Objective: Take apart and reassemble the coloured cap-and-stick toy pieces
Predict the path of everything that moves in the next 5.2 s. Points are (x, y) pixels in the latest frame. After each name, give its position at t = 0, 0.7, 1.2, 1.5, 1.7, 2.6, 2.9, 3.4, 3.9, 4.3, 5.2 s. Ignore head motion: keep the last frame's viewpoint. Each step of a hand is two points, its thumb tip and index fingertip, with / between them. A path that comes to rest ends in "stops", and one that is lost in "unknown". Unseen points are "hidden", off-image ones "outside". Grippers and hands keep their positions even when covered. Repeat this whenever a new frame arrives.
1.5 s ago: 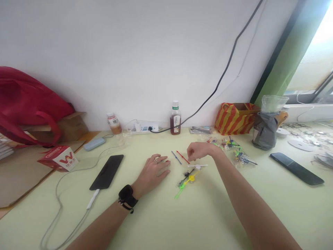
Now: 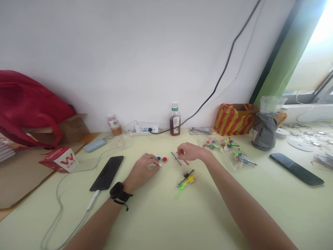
black toy stick: (186, 178) (173, 160) (162, 156) (164, 154) (172, 151) (180, 160) stops
black toy cap: (186, 175) (173, 160) (161, 157) (162, 162) (166, 167) (164, 163) stops
yellow toy stick: (190, 180) (190, 180) (190, 180) (190, 180) (190, 180) (193, 179) (172, 157) (163, 156) (162, 154) (177, 151) hidden
yellow toy cap: (191, 180) (191, 180) (191, 180) (191, 180) (191, 180) (176, 162) (171, 157) (161, 158) (161, 159) (162, 176) (158, 172)
green toy stick: (179, 192) (179, 192) (179, 192) (179, 192) (179, 192) (179, 192) (179, 192) (179, 192) (179, 192) (179, 192) (166, 162)
green toy cap: (181, 187) (181, 187) (181, 187) (181, 187) (181, 187) (181, 187) (181, 187) (181, 187) (181, 187) (181, 187) (164, 161)
left hand: (160, 166)/(160, 167) (164, 163)/(166, 159) (162, 161)/(161, 157) (165, 165)/(165, 163) (167, 170)/(166, 170) (164, 169)/(169, 162) (165, 165)/(168, 154) (162, 162)/(163, 158) (162, 164)/(164, 160) (163, 177)/(163, 176) (158, 165)/(158, 166)
right hand: (181, 160)/(180, 159) (176, 158)/(174, 160) (162, 159)/(163, 157) (165, 159)/(164, 159) (173, 154)/(169, 153) (193, 178)/(191, 174) (172, 163)/(176, 163) (163, 160)/(164, 157) (163, 163)/(162, 158) (178, 154)/(176, 153) (170, 167)/(173, 167)

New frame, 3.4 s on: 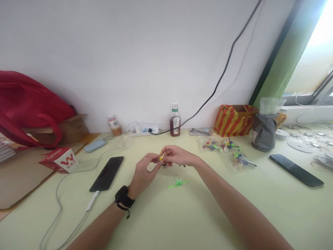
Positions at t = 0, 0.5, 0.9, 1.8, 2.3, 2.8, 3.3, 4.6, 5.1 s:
black toy stick: (180, 161) (180, 161) (180, 161) (180, 161) (180, 161) (180, 161) (180, 161) (180, 161) (169, 158)
yellow toy stick: (163, 156) (162, 155) (177, 151) hidden hidden hidden hidden hidden hidden
yellow toy cap: (161, 158) (161, 159) (161, 176) (157, 172) (155, 170) stops
green toy stick: (178, 184) (178, 184) (178, 184) (166, 162) (162, 157) (162, 160) (164, 165) (180, 157) hidden
green toy cap: (179, 183) (179, 183) (179, 183) (163, 162) (162, 162) (161, 162) (162, 165) (163, 171) (162, 170)
left hand: (162, 162)/(163, 159) (162, 164)/(163, 161) (163, 178)/(162, 177) (158, 166)/(158, 167) (161, 165)/(162, 162) (163, 167)/(164, 165) (161, 169)/(163, 167) (163, 173)/(169, 159) (164, 169)/(167, 161)
right hand: (162, 161)/(163, 158) (163, 163)/(161, 159) (178, 155)/(175, 154) (169, 167)/(173, 167) (157, 165)/(160, 163) (166, 167)/(164, 163) (165, 167)/(162, 164) (181, 158)/(182, 156) (169, 162)/(168, 159)

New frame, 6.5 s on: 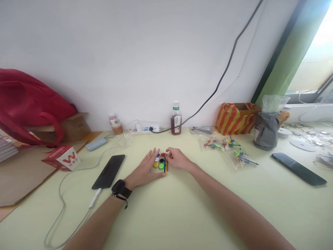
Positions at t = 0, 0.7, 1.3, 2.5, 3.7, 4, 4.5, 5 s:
small clear plastic bag: (210, 143) (210, 143) (209, 143) (203, 130) (207, 129) stops
yellow toy stick: hidden hidden hidden (182, 154) (177, 145) (173, 138) (176, 132) (176, 144)
yellow toy cap: hidden hidden hidden hidden (176, 145) (174, 139) (175, 136) (174, 143)
blue toy stick: hidden hidden hidden hidden (178, 166) (191, 171) stops
blue toy cap: hidden hidden hidden hidden (178, 162) (187, 166) (189, 169) (189, 169)
left hand: (164, 174)/(160, 150) (169, 172)/(169, 155) (184, 158)/(186, 151) (188, 162)/(186, 154) (180, 149)/(181, 148) (177, 143)/(176, 143) (177, 137)/(175, 139) (178, 149)/(177, 148)
right hand: (167, 158)/(164, 154) (201, 156)/(198, 151) (208, 145)/(208, 137) (208, 123)/(206, 119) (177, 160)/(174, 157) (190, 172)/(184, 168) (174, 139)/(175, 137) (179, 147)/(178, 148)

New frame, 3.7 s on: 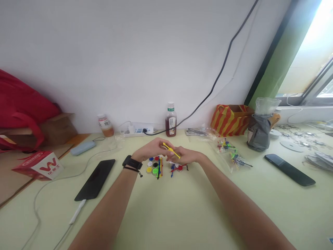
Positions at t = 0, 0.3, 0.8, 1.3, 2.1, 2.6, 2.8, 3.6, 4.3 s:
yellow toy stick: (171, 150) (167, 143) (171, 137) (170, 149) (181, 162) stops
yellow toy cap: (171, 149) (169, 143) (170, 140) (169, 148) (167, 160) stops
white toy stick: hidden hidden hidden hidden hidden (174, 142) (178, 146) (180, 153) (183, 161)
white toy cap: hidden hidden hidden hidden hidden (174, 146) (172, 152) (173, 159) (173, 159)
blue toy stick: (173, 171) (186, 176) (186, 175) (186, 175) (186, 175) (186, 175) (186, 175) (182, 165) (173, 140)
blue toy cap: (173, 167) (183, 171) (184, 174) (184, 174) (184, 174) (184, 174) (184, 174) (179, 163) (172, 140)
left hand: (175, 154)/(176, 152) (172, 147)/(171, 147) (172, 141)/(170, 143) (173, 153)/(172, 151) (171, 157)/(171, 153) (178, 150)/(176, 149) (176, 156)/(172, 155) (174, 149)/(173, 149) (174, 143)/(175, 140)
right hand: (172, 164)/(169, 162) (186, 178)/(179, 173) (168, 142)/(170, 141) (174, 150)/(173, 151) (188, 164)/(190, 163) (176, 148)/(174, 147) (178, 150)/(176, 150) (177, 163)/(181, 162) (175, 143)/(173, 140)

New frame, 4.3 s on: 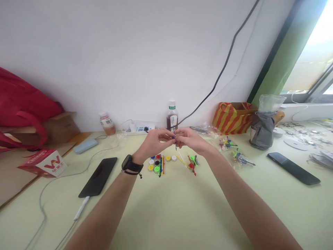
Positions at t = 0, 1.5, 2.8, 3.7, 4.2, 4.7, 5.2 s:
blue toy stick: (175, 138) (180, 162) stops
blue toy cap: (174, 138) (169, 162) stops
red toy stick: (192, 167) (192, 167) (178, 142) (185, 163) stops
red toy cap: (191, 165) (191, 165) (177, 141) (174, 164) stops
green toy stick: (194, 160) (194, 160) (194, 160) (194, 160) (197, 158) (189, 149) (185, 145)
left hand: (176, 141)/(177, 138) (158, 163)/(156, 157) (180, 145)/(180, 142) (176, 169)/(177, 165) (172, 168)/(173, 157) (170, 166)/(172, 155) (178, 166)/(179, 159)
right hand: (176, 141)/(175, 138) (194, 163)/(193, 161) (177, 143)/(176, 141) (190, 157)/(191, 154) (195, 157)/(193, 155) (190, 151)/(189, 150) (189, 152)/(188, 150)

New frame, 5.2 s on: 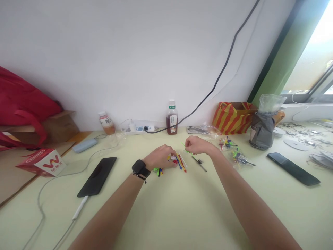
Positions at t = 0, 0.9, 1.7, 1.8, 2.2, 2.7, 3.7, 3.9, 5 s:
green toy stick: (184, 146) (177, 138) (182, 161) (182, 161) (182, 161) (182, 161) (182, 161) (182, 161) hidden
green toy cap: hidden (176, 141) (168, 168) stops
black toy stick: (200, 164) (200, 164) (200, 164) (200, 164) (197, 150) (181, 143) (182, 148) (187, 146) (181, 162)
black toy cap: (200, 162) (200, 162) (200, 162) (200, 162) (198, 150) (181, 142) (180, 150) (173, 156) hidden
left hand: (178, 166)/(178, 159) (181, 145)/(179, 142) (167, 173)/(170, 169) (167, 171)/(171, 166) (170, 168)/(169, 162) (181, 146)/(183, 138) (180, 152)/(178, 152) (180, 162)/(177, 161) (177, 168)/(177, 162)
right hand: (188, 152)/(188, 150) (177, 145)/(178, 144) (191, 158)/(193, 154) (197, 164)/(199, 158) (197, 152)/(195, 151) (179, 141)/(172, 132) (180, 149)/(180, 147) (185, 148)/(184, 148) (180, 163)/(183, 163)

